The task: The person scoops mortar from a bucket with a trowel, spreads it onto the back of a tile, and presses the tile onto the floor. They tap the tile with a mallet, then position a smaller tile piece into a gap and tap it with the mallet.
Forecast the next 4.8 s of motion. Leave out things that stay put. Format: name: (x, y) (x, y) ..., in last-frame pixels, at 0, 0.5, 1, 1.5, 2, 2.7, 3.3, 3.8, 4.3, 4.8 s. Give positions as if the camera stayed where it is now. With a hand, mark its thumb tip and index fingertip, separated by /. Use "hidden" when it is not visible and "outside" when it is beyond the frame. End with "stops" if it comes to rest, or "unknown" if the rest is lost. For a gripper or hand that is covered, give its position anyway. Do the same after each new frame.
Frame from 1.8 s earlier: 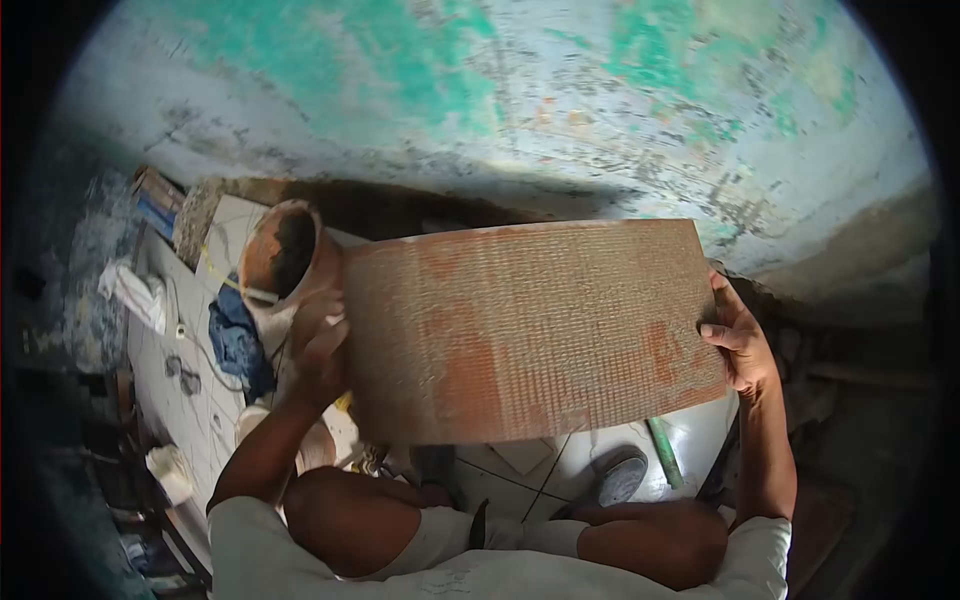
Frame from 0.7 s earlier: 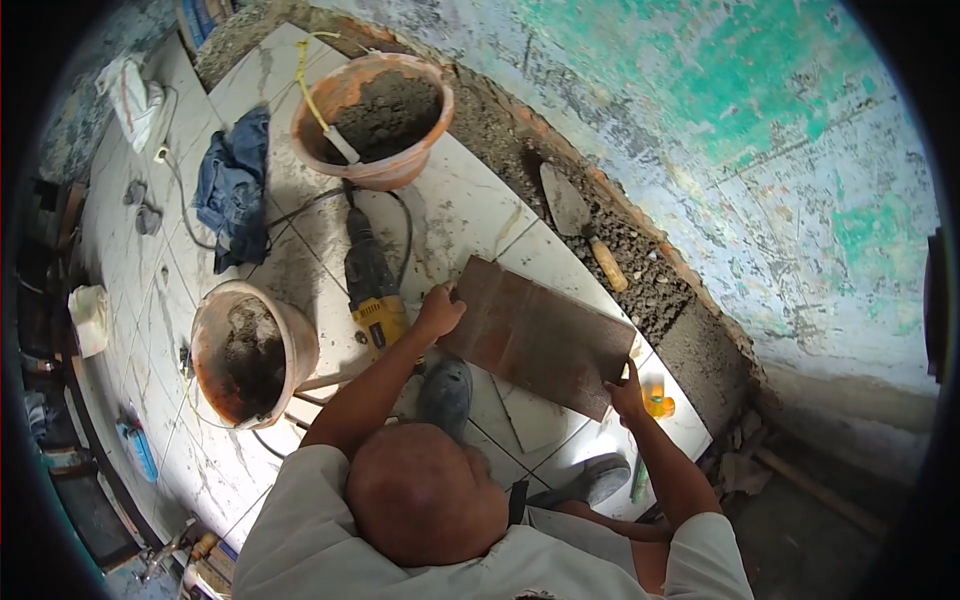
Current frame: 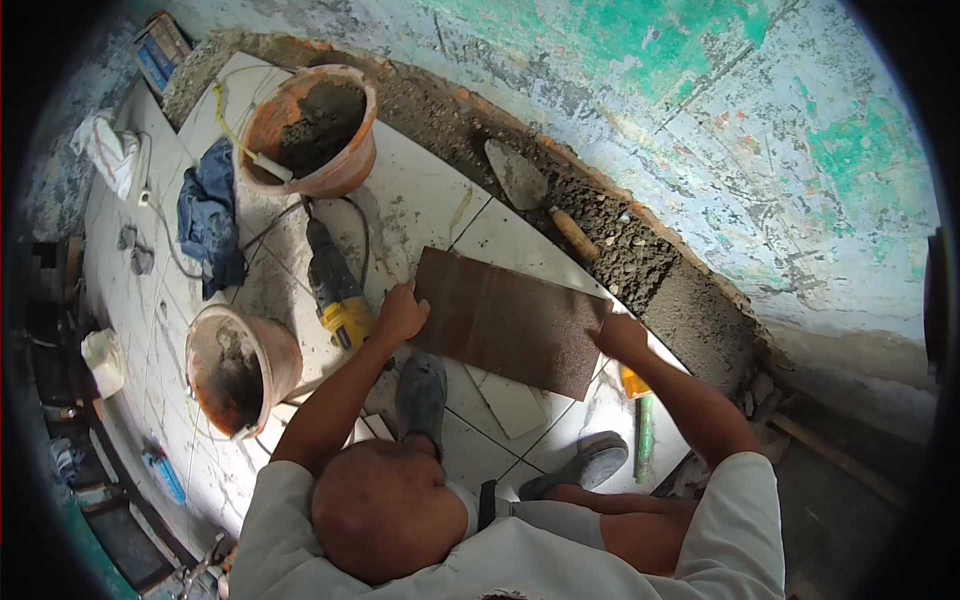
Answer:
large rectangular tile with ribbed brown back: (509, 322) (505, 323) (505, 323) (505, 323) (505, 323) (505, 323) (505, 323) (505, 323) (502, 333) (532, 336)
trowel with wooden handle: (534, 192) (534, 192) (588, 229) (287, 323) (228, 374) (207, 370) (210, 372) (222, 370) (216, 367) (208, 358)
left hand: (423, 302)/(410, 281) (367, 488)/(361, 475) (304, 483)/(299, 483) (211, 418)/(218, 399) (209, 417)/(211, 401) (202, 422)/(210, 397) (207, 426)/(218, 401) (291, 435)/(302, 436) (411, 312)/(408, 288) (454, 321)/(458, 299)
right hand: (586, 332)/(609, 320) (554, 221)/(566, 216) (618, 256)/(622, 239) (363, 349)/(367, 315) (258, 381)/(257, 369) (234, 352)/(227, 344) (246, 383)/(256, 365) (263, 377)/(270, 364) stops

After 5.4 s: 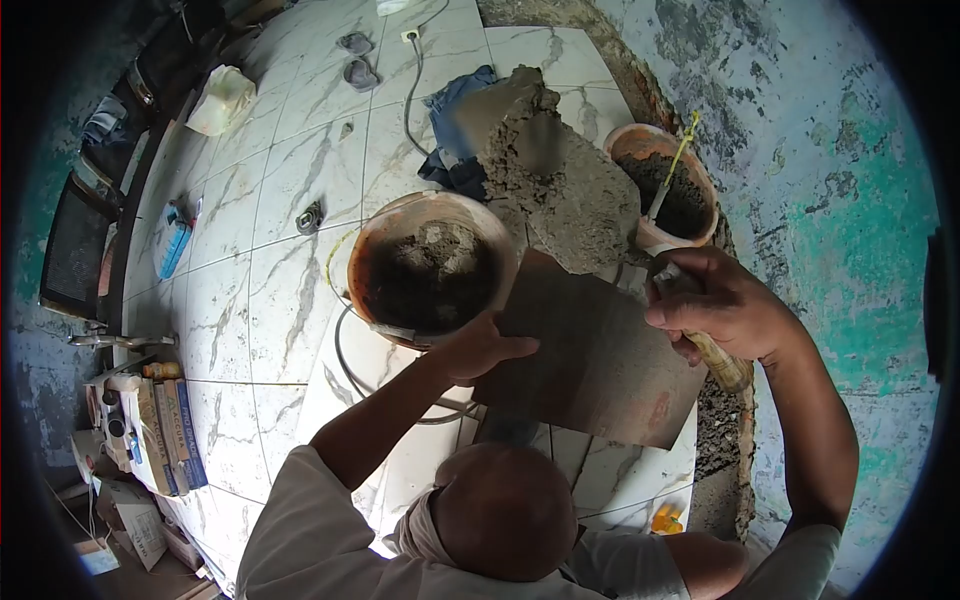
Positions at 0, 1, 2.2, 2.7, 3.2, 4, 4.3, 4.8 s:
large rectangular tile with ribbed brown back: (593, 352) (411, 273) (413, 272) (414, 268) stops
trowel with wooden handle: (600, 232) (466, 264) (497, 263) (459, 227) (493, 217) (544, 250) (537, 203) (479, 172)
left hand: (534, 349)/(533, 323) (348, 336)/(357, 325) stops
right hand: (649, 320)/(651, 303) (514, 304)/(515, 281) (553, 304)/(569, 290) (500, 237)/(521, 230) (540, 228)/(571, 248) (588, 277)/(598, 279) (580, 232)/(599, 239) (514, 175)/(539, 178)

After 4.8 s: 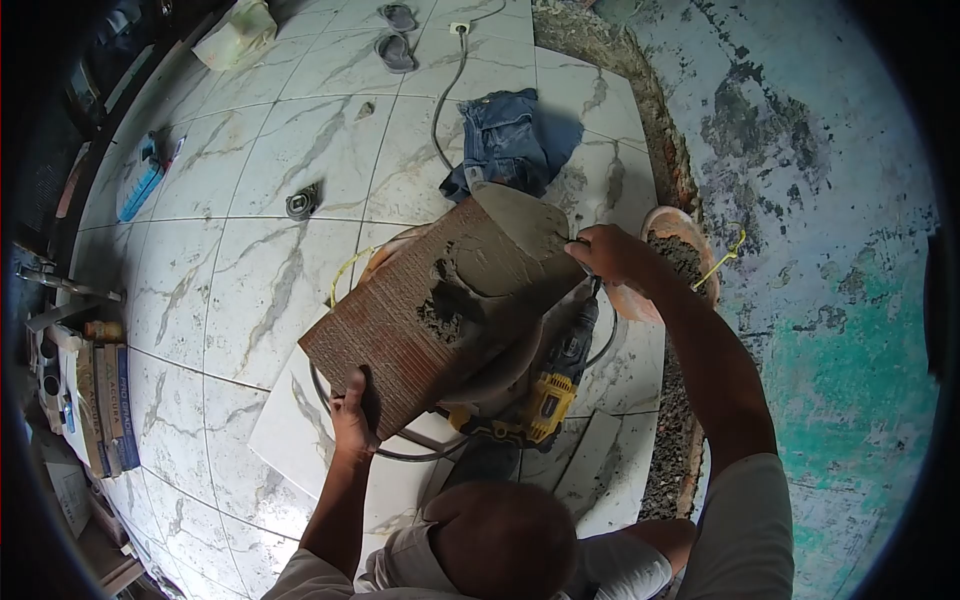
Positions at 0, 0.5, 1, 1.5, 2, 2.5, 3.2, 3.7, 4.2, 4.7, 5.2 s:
trowel with wooden handle: (533, 225) (533, 282) (494, 295) (540, 316) (548, 303) (567, 261) (513, 280) (467, 336) (489, 362) (463, 413) (447, 399)
left hand: (359, 373)/(359, 360) (358, 374)/(355, 365) (358, 373)/(355, 362) (359, 376)/(358, 362) (359, 373)/(361, 360) (360, 375)/(361, 359) (354, 371)/(357, 357) (325, 372)/(350, 350) (324, 371)/(348, 350) (324, 366)/(346, 346) (306, 342)/(332, 325)
right hand: (572, 244)/(589, 250) (577, 314)/(598, 337) (537, 322)/(560, 321) (580, 357)/(599, 355) (585, 343)/(600, 347) (603, 294)/(615, 304) (545, 301)/(565, 325) (517, 365)/(541, 356) (530, 394)/(549, 409) (518, 440)/(542, 447) (504, 433)/(523, 422)

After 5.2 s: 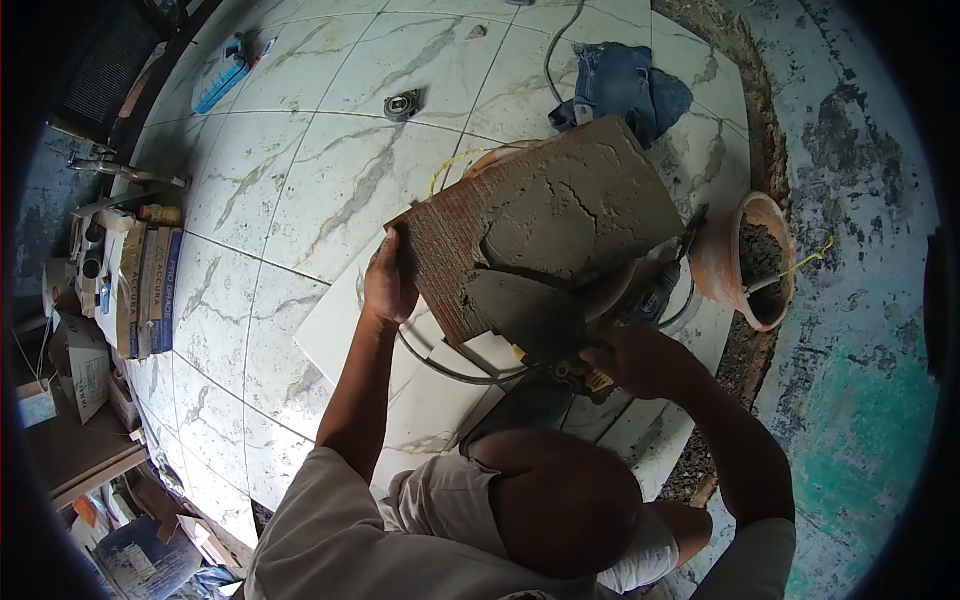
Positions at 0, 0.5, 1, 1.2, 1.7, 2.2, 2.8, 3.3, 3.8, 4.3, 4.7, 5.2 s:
large rectangular tile with ribbed brown back: (534, 226) (532, 229) (536, 228) (539, 227) (543, 225) (536, 222) (536, 220) (528, 224) (533, 223) (552, 215) (517, 196) (540, 200)
trowel with wooden handle: (533, 315) (531, 318) (570, 333) (582, 305) (653, 262) (580, 213) (646, 166) (585, 228) (523, 306) (560, 301) (612, 283) (579, 313)
left hand: (393, 228)/(423, 218) (393, 227)/(421, 218) (393, 228)/(420, 218) (393, 229)/(420, 218) (393, 229)/(418, 219) (396, 227)/(420, 218) (396, 228)/(421, 220) (377, 229)/(400, 217) (403, 164)/(410, 161) (617, 121)/(606, 128) (526, 72)/(526, 80) (446, 98)/(446, 100)
right hand: (585, 363)/(601, 358) (582, 362)/(596, 352) (622, 361)/(630, 352) (632, 347)/(644, 337) (684, 309)/(701, 319) (623, 253)/(644, 255) (678, 202)/(693, 213) (625, 272)/(632, 297) (572, 354)/(586, 377) (602, 350)/(604, 368) (648, 343)/(651, 364) (616, 369)/(625, 370)

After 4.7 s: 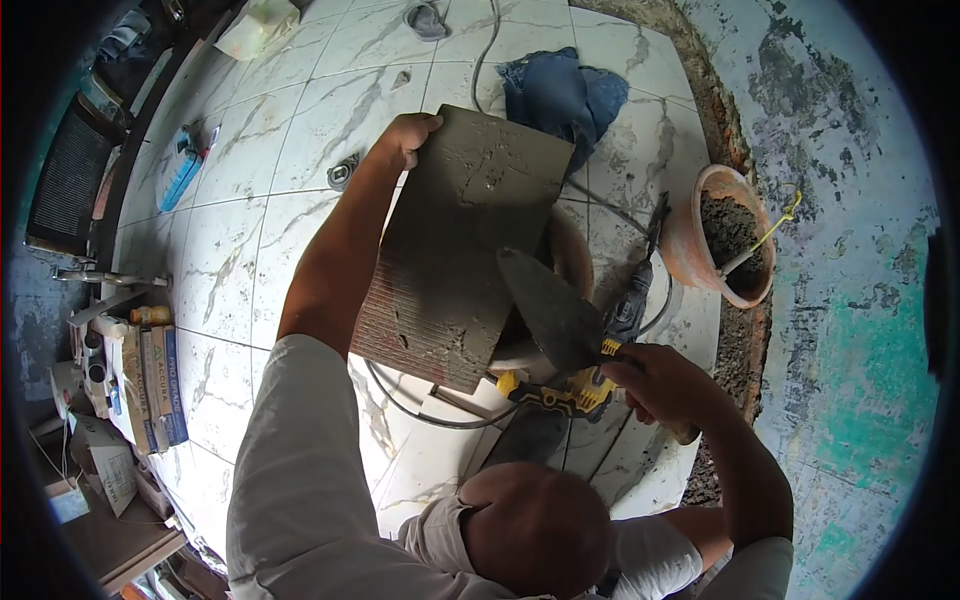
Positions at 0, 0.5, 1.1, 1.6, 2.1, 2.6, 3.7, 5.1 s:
large rectangular tile with ribbed brown back: (461, 244) (486, 241) (486, 244) (489, 240) (490, 240) (488, 241) stops
trowel with wooden handle: (558, 318) (538, 349) (531, 346) (580, 348) (595, 332) (570, 301) (498, 288) (532, 117)
left hand: (443, 115)/(447, 122) (374, 162)/(377, 163) (371, 168)/(370, 169) (372, 168)/(375, 169) (372, 167)/(374, 166) (374, 174)/(382, 171) (350, 172)/(382, 173) (367, 181)/(380, 181)
right hand: (605, 371)/(617, 387) (585, 397)/(599, 394) (575, 392)/(591, 394) (621, 398)/(634, 398) (641, 383)/(656, 381) (603, 346)/(610, 356) (499, 336)/(528, 352) (561, 142)/(581, 162)

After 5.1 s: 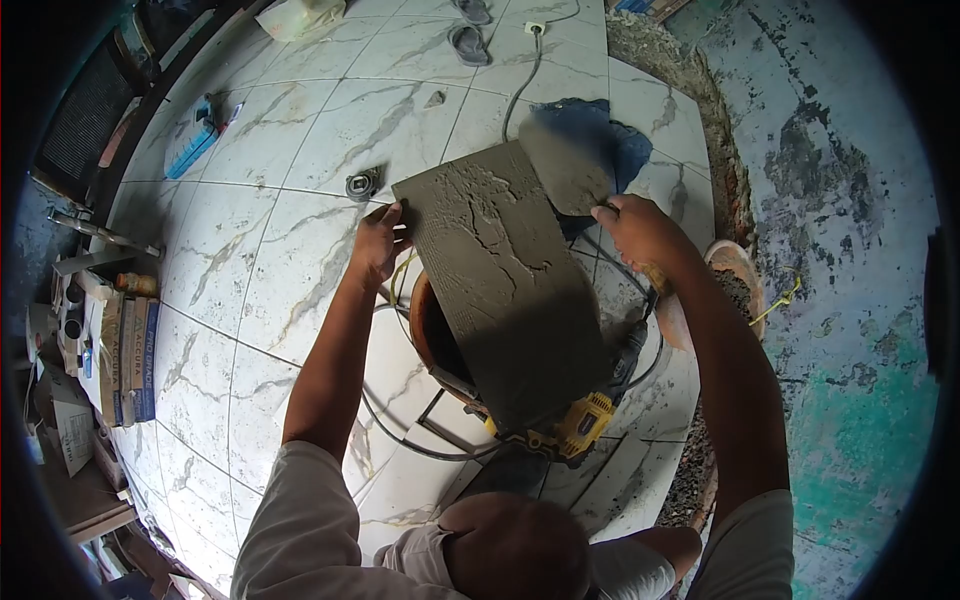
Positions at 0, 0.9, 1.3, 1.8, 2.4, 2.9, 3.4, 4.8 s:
large rectangular tile with ribbed brown back: (504, 280) (508, 286) (505, 298) (466, 212) (547, 219) (508, 198) (446, 165) (769, 500)
trowel with wooden handle: (570, 172) (663, 318) (650, 330) (579, 342) (579, 342) (579, 342) (579, 342) hidden
left hand: (397, 202)/(408, 204) (455, 304)/(458, 270) (423, 278)/(435, 270) (301, 177)/(333, 165) (429, 190)/(448, 200) (384, 184)/(401, 206) (344, 167)/(363, 182) (767, 479)/(778, 463)
right hand: (599, 206)/(611, 227) (691, 369)/(696, 388) (680, 384)/(684, 398) (634, 310)/(627, 284) (642, 383)/(630, 352) (619, 367)/(610, 359) (533, 414)/(544, 377) (790, 512)/(817, 480)

